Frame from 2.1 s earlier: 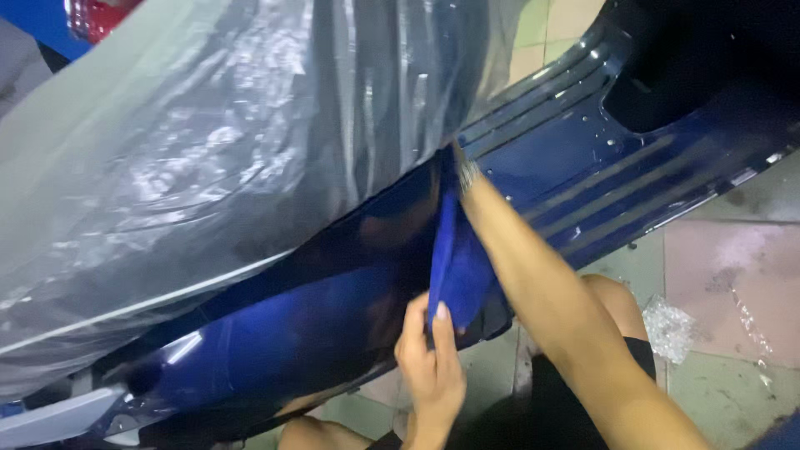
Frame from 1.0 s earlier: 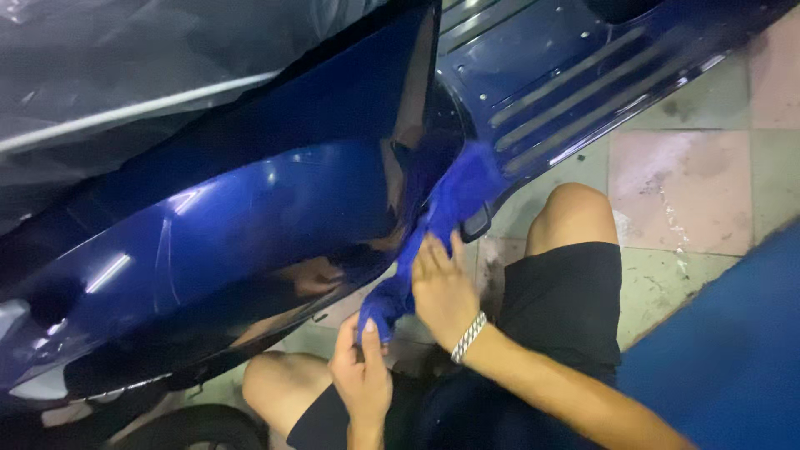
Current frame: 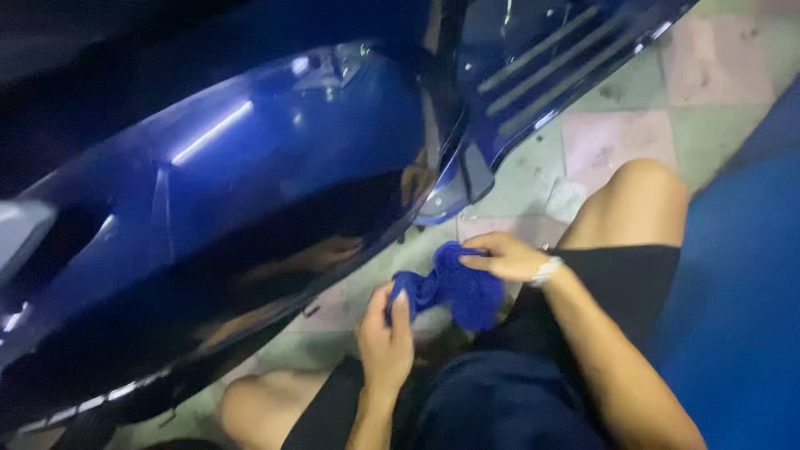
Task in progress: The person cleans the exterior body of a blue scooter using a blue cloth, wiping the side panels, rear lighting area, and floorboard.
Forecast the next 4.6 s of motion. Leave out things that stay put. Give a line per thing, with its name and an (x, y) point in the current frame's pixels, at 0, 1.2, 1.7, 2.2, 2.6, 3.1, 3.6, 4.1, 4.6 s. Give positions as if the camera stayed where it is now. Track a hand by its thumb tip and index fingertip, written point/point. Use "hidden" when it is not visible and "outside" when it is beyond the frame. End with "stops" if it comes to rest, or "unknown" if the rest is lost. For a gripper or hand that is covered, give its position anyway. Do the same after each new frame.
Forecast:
blue cleaning cloth: (455, 286) (442, 259) (430, 283) (420, 284) (518, 186) (565, 107) (640, 40) (648, 10) outside
left hand: (401, 296)/(401, 289) (416, 306)/(417, 300) (406, 308)/(409, 303) (410, 299)/(414, 294) (417, 289)/(422, 282) (545, 177)/(546, 176) (588, 48)/(578, 43) (604, 0)/outside outside
right hand: (467, 266)/(463, 257) (456, 220)/(469, 203) (445, 238)/(444, 231) (424, 233)/(425, 222) (562, 135)/(578, 111) (549, 87)/(578, 64) (651, 21)/outside outside outside

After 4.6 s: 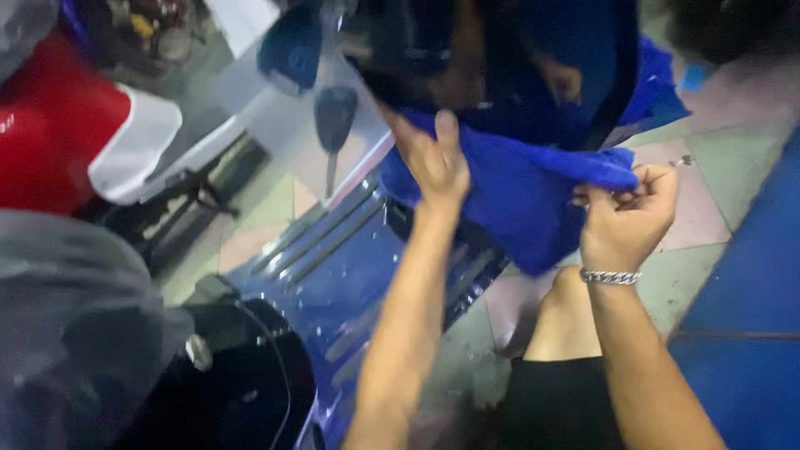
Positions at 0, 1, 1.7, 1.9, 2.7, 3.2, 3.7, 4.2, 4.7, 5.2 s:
blue cleaning cloth: (519, 194) (600, 149) (479, 286) (457, 280) (479, 279) (412, 306) (356, 298) (346, 394) (418, 339) (417, 330)
left hand: (448, 113)/(377, 93) (604, 155)/(659, 109) (462, 338)/(470, 302) (455, 325)/(429, 292) (462, 273)/(460, 234) (366, 330)/(329, 317) (317, 296)/(282, 289) (269, 431)/(239, 388) (404, 337)/(368, 317) (410, 336)/(400, 312)
right hand: (592, 173)/(623, 186) (640, 185)/(664, 194) (487, 279)/(494, 267) (455, 279)/(456, 256) (486, 281)/(495, 273) (448, 295)/(445, 278) (350, 298)/(347, 259) (383, 383)/(395, 344) (440, 319)/(451, 318) (416, 352)/(429, 328)

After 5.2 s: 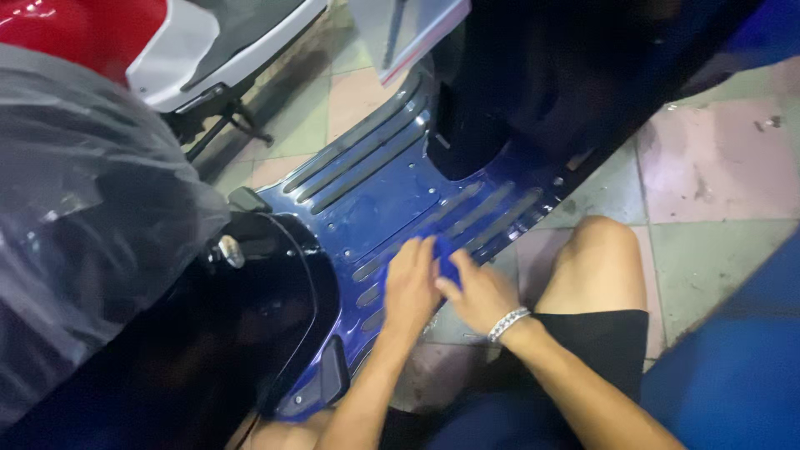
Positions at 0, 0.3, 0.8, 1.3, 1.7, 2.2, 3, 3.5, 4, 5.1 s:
blue cleaning cloth: (444, 260) (377, 307) (468, 253) (406, 331) (424, 292) hidden hidden hidden outside outside
left hand: (436, 265)/(429, 239) (364, 285)/(341, 263) (461, 238)/(446, 203) (379, 308)/(364, 279) (390, 318)/(381, 289) (297, 122)/(293, 142) unknown
right hand: (441, 281)/(456, 261) (391, 304)/(385, 284) (496, 259)/(507, 249) (412, 339)/(417, 321) (461, 293)/(465, 272) unknown

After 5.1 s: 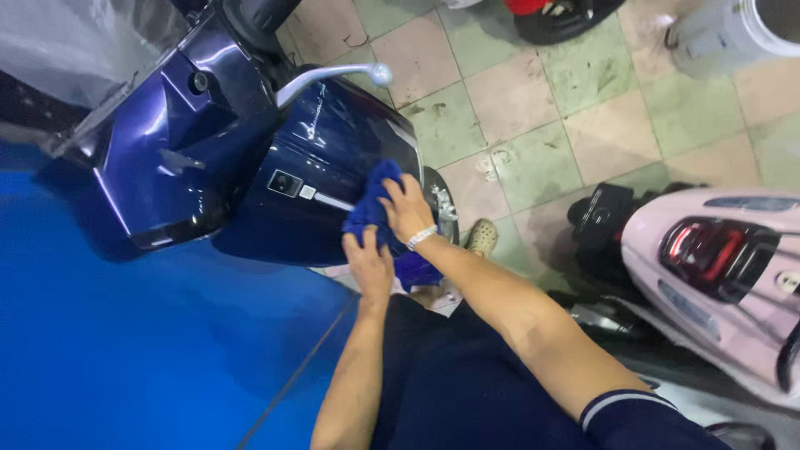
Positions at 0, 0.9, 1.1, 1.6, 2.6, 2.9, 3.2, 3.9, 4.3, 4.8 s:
blue cleaning cloth: (375, 212) (316, 78) (395, 86) (370, 82) (325, 97) (312, 87) (299, 87) (346, 141) (364, 137) (387, 119)
left hand: (382, 243)/(372, 225) (361, 127)/(345, 139) (412, 102)/(404, 107) (378, 77)/(383, 76) (339, 106)/(333, 119) (318, 101)/(326, 120) (300, 88)/(298, 103) (341, 112)/(334, 118) (373, 112)/(361, 119) (410, 125)/(408, 130)
right hand: (382, 201)/(386, 182) (310, 88)/(286, 45) (390, 90)/(390, 85) (340, 94)/(353, 103) (322, 77)/(314, 84) (307, 73)/(301, 77) (298, 77)/(287, 79) (361, 128)/(339, 141) (371, 131)/(350, 147) (393, 114)/(361, 112)

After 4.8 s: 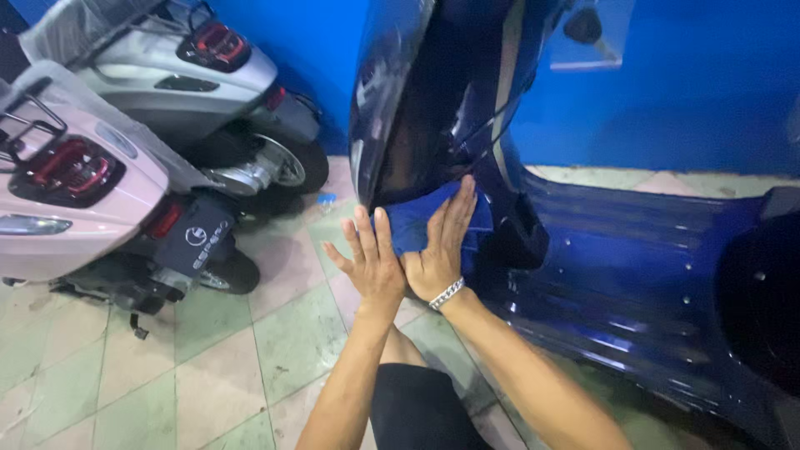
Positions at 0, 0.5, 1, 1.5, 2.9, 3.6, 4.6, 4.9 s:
blue cleaning cloth: (419, 225) (519, 12) (441, 211) (477, 277) (708, 349) outside outside outside
left hand: (387, 240)/(376, 210) (519, 41)/outside (423, 248)/(403, 218) (489, 304)/(495, 271) (684, 374)/(723, 330) outside outside outside
right hand: (414, 244)/(449, 194) (561, 20)/outside (420, 219)/(463, 173) (480, 294)/(493, 256) (753, 381)/(756, 361) outside outside outside

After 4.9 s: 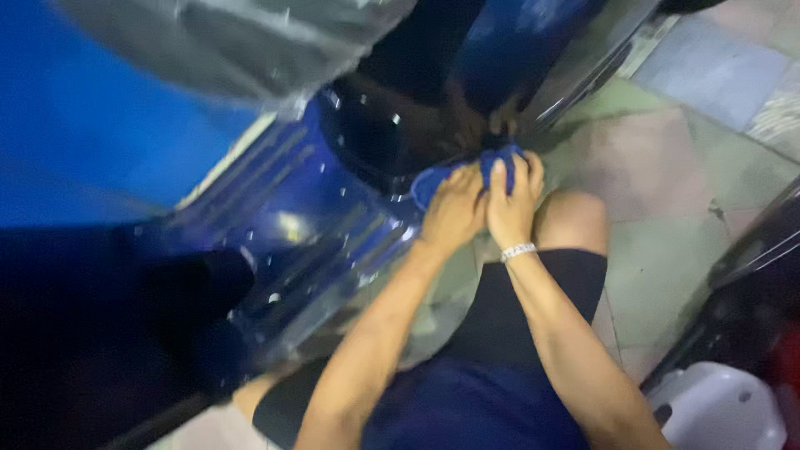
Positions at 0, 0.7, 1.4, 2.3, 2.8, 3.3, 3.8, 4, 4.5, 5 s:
blue cleaning cloth: (465, 177) (469, 203) (503, 174) (505, 234) (507, 223) (513, 208) (510, 212) (490, 250) (377, 218) (453, 247)
left hand: (488, 200)/(482, 171) (478, 203)/(472, 172) (498, 206)/(505, 170) (475, 245)/(472, 235) (502, 227)/(501, 224) (509, 211)/(508, 213) (505, 221)/(509, 216) (490, 246)/(493, 242) (372, 195)/(362, 184) (455, 245)/(453, 241)
right hand: (503, 167)/(510, 157) (493, 207)/(501, 207) (520, 166)/(518, 151) (529, 209)/(519, 212) (504, 176)/(523, 170) (505, 153)/(510, 147) (510, 162)/(515, 155) (486, 204)/(487, 194) (406, 229)/(404, 209) (473, 241)/(475, 233)

